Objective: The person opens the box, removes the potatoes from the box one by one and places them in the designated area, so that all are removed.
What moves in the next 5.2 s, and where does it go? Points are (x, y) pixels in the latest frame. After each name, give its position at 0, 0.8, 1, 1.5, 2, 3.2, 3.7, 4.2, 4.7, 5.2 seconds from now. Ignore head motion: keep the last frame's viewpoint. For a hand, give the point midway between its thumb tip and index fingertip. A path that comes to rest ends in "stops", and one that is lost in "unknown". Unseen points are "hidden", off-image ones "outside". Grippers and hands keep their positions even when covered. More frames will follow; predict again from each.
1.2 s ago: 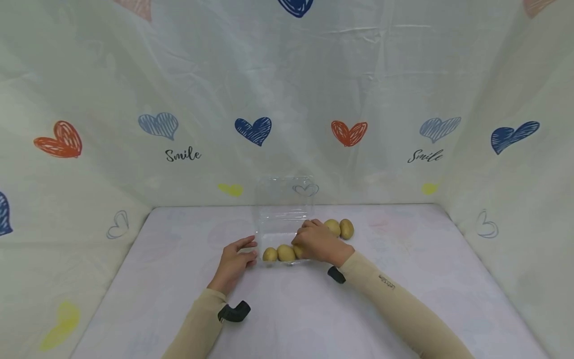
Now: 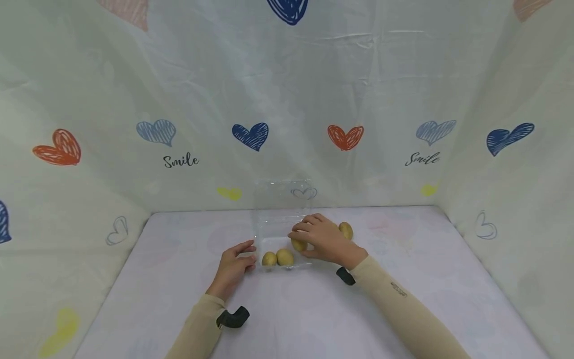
small yellow potato: (300, 243) (324, 242) (331, 240) (351, 237) (361, 237) stops
right hand: (293, 248) (317, 247) (326, 245) (349, 241) (357, 240) (357, 236) (356, 236) stops

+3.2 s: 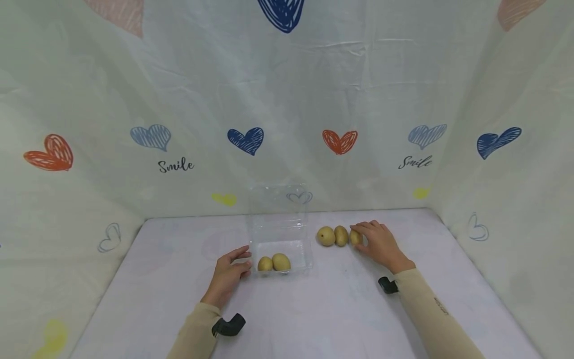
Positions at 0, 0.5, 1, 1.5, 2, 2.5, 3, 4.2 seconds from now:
right hand: (353, 239) (351, 239) (351, 238) (351, 237) (348, 237) (329, 242) (306, 250) (279, 261)

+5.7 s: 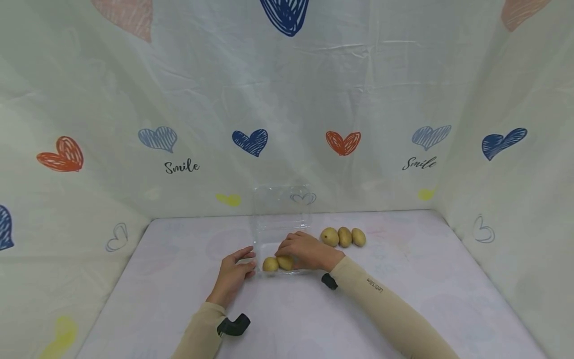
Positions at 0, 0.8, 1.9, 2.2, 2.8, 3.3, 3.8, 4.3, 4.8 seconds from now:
oval yellow potato: (285, 262) (296, 251) (341, 246) (350, 246) (366, 244) (376, 239) (378, 239) (374, 239) (373, 239)
right hand: (281, 266) (292, 255) (338, 250) (348, 250) (365, 246) (375, 242) (377, 241) (374, 240) (372, 241)

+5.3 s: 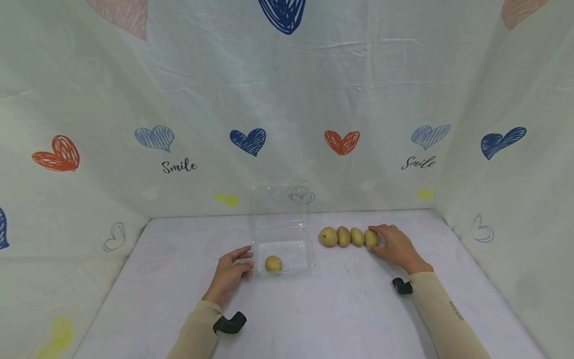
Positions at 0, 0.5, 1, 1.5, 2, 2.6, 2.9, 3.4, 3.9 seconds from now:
right hand: (369, 240) (368, 237) (347, 239) (318, 248) (296, 255) (277, 259) (273, 262) (269, 265) (269, 269)

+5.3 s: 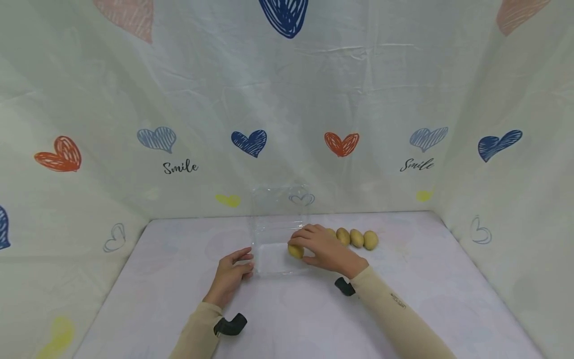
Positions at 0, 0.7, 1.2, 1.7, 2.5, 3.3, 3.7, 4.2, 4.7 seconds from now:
small round yellow potato: (296, 250) (320, 250) (338, 250) (354, 249) (372, 245) (385, 242) stops
right hand: (293, 254) (317, 255) (336, 253) (353, 253) (372, 248) (385, 246) stops

